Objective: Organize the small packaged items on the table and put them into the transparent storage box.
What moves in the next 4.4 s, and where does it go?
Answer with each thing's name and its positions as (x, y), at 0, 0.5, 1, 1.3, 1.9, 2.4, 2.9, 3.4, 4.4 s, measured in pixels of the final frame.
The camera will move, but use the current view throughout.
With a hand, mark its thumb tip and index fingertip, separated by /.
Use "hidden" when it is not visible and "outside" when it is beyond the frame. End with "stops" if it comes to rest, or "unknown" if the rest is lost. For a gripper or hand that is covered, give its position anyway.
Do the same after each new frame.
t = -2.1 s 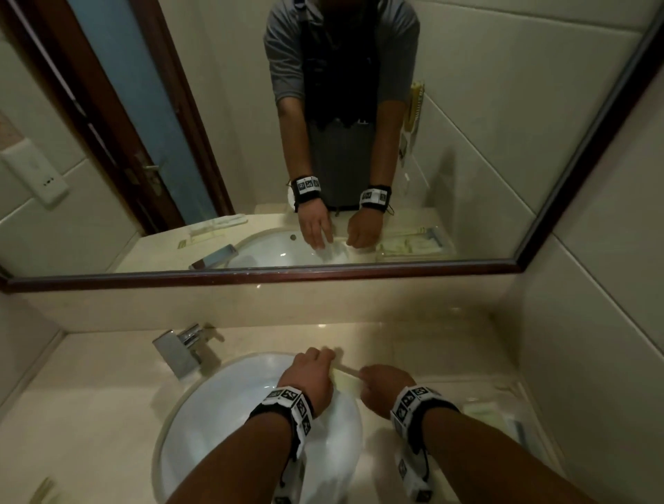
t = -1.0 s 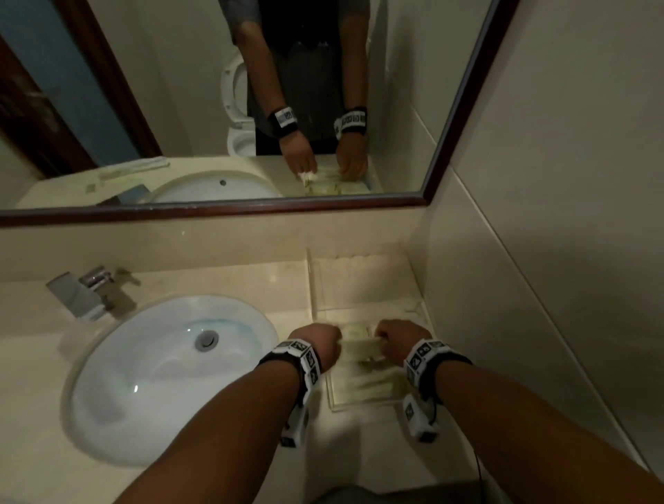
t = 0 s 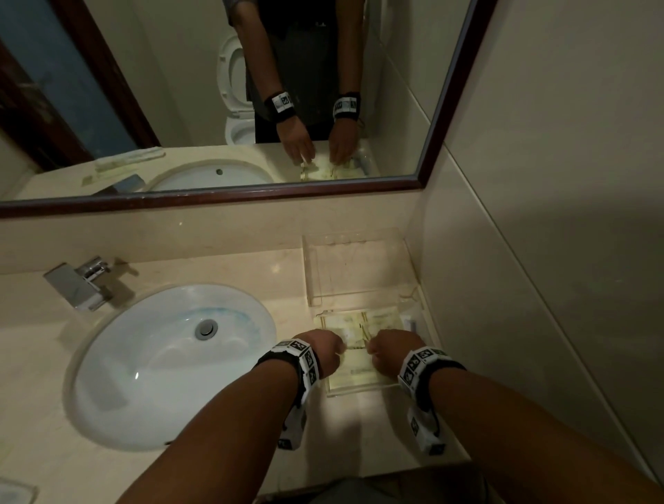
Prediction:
left hand: (334, 355)/(340, 347) (332, 380)/(334, 378) (331, 373)/(335, 367) (328, 358)/(330, 352) (243, 349)/(245, 350) (126, 402)/(129, 403) (15, 454)/(30, 453) outside outside
right hand: (378, 354)/(373, 355) (379, 371)/(384, 370) (375, 375)/(375, 366) (366, 357)/(363, 345) (294, 339)/(288, 331) (193, 373)/(187, 361) (112, 408)/(114, 386) (78, 419)/(80, 400) (0, 464)/(3, 448)

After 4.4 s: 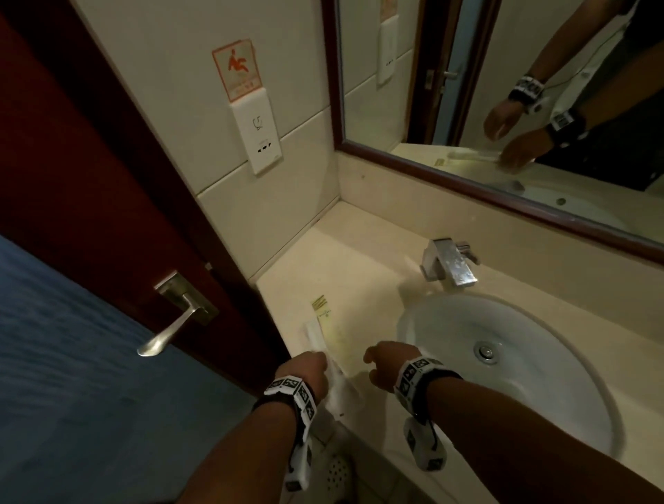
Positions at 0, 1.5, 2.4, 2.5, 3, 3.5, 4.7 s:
long yellow packet with striped end: (332, 328) (362, 334) (396, 361) (393, 359) (404, 340) (483, 357) outside
white wrapped toothbrush packet: (333, 368) (333, 368) (347, 357) (350, 354) (383, 343) (470, 358) (638, 406)
left hand: (324, 371)/(323, 361) (331, 352)/(329, 349) (345, 370)/(342, 345) (348, 373)/(342, 348) (372, 356)/(381, 352) (460, 371)/(463, 368) (630, 431)/(619, 417)
right hand: (370, 370)/(365, 354) (395, 352)/(395, 351) (429, 385)/(432, 379) (425, 382)/(429, 377) (437, 367)/(437, 362) (518, 383)/(520, 382) outside

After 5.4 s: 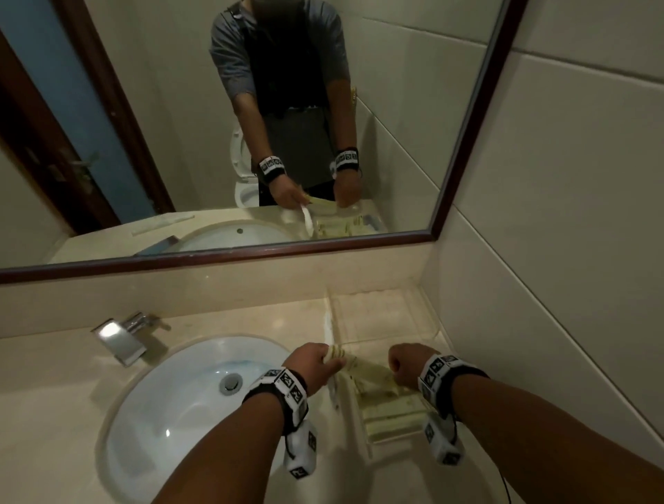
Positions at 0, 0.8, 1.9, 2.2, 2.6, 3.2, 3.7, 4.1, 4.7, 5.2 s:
long yellow packet with striped end: (368, 372) (397, 393) (402, 413) stops
white wrapped toothbrush packet: (331, 353) (350, 357) (384, 368) (391, 372) (392, 386) (403, 391) stops
left hand: (344, 358)/(327, 371) (347, 374)/(355, 372) (363, 379)/(376, 381) (370, 383)/(382, 387) (375, 392)/(378, 379) (376, 393)/(377, 395) (383, 391)/(376, 394) (390, 402)/(382, 397) stops
right hand: (399, 371)/(395, 368) (417, 386)/(404, 388) (417, 370)/(408, 368) (401, 375)/(394, 356) (417, 381)/(411, 382) (438, 385)/(430, 386) (432, 386)/(425, 384) (430, 386)/(421, 377) (419, 409)/(407, 394) (420, 401)/(408, 388)

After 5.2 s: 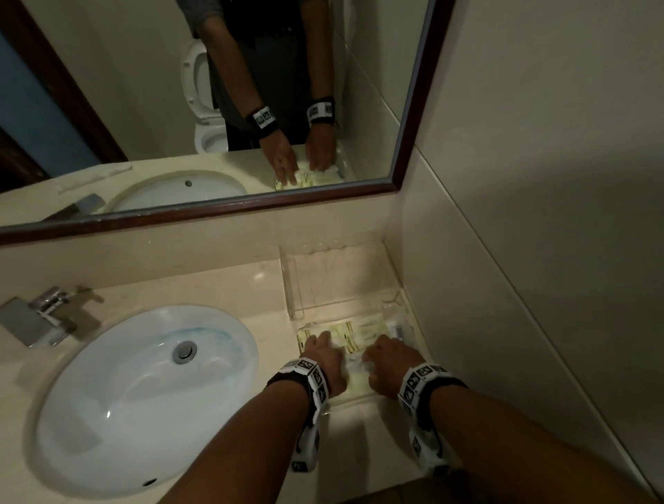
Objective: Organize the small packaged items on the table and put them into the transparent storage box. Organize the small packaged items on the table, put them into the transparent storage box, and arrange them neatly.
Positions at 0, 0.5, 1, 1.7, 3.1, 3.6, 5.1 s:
clear wrapped toothbrush packet: hidden hidden outside outside outside outside (179, 384)
left hand: (341, 378)/(336, 363) (319, 353)/(318, 337) (217, 351)/(216, 337) outside outside outside (168, 407)/(172, 387)
right hand: (372, 371)/(363, 357) (345, 345)/(341, 326) (271, 342)/(264, 321) (33, 482)/(27, 459) outside outside (180, 393)/(165, 364)

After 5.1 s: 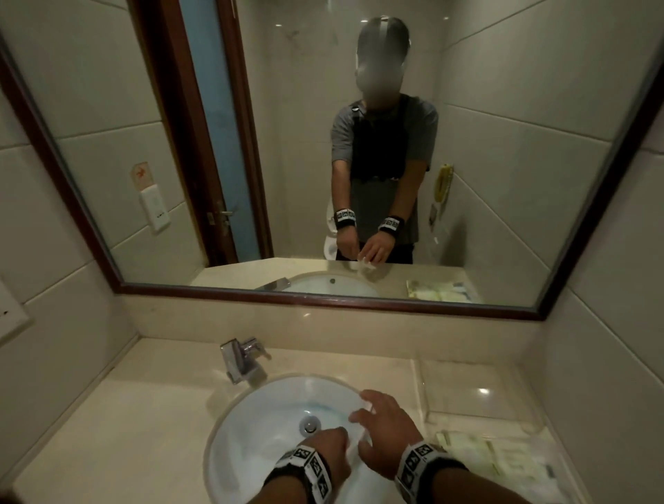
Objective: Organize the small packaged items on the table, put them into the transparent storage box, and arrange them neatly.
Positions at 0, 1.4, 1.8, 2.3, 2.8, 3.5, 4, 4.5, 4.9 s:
clear wrapped toothbrush packet: (358, 442) (488, 494) outside outside outside outside outside stops
left hand: (345, 460)/(344, 444) (453, 486)/(445, 488) (456, 501)/(457, 498) (468, 501)/(472, 491) outside outside (468, 486)/(468, 481) outside/(455, 455) outside/(457, 461)
right hand: (362, 449)/(348, 419) (527, 492)/(522, 489) outside outside outside outside/(538, 497) outside/(536, 482) outside/(552, 490) outside/(549, 497)

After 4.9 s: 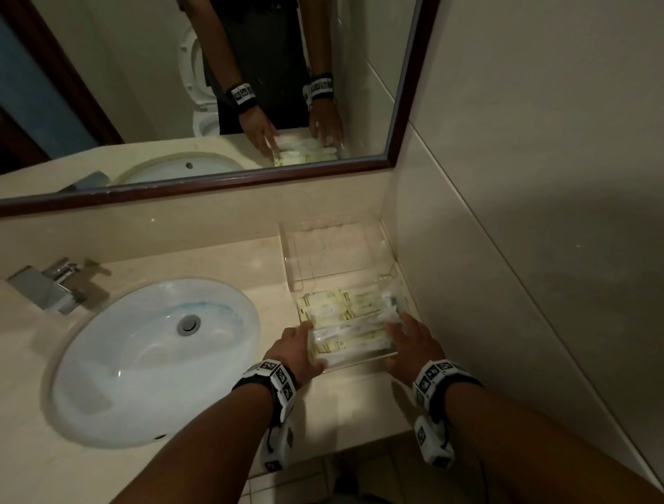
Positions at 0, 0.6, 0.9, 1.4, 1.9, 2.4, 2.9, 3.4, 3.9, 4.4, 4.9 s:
left hand: (327, 361)/(310, 319) (349, 322)/(339, 296) (352, 331)/(340, 303) (353, 332)/(341, 301) (354, 328)/(340, 301) (354, 328)/(343, 302) (363, 339)/(349, 303) (356, 324)/(352, 300) (362, 331)/(352, 301) (361, 340)/(354, 308) (360, 337)/(355, 308)
right hand: (386, 359)/(386, 322) (351, 321)/(351, 294) (352, 326)/(351, 299) (353, 327)/(352, 303) (355, 323)/(354, 300) (354, 322)/(354, 298) (357, 324)/(355, 298) (358, 323)/(354, 300) (358, 322)/(356, 296) (363, 327)/(361, 302) (358, 331)/(360, 301)

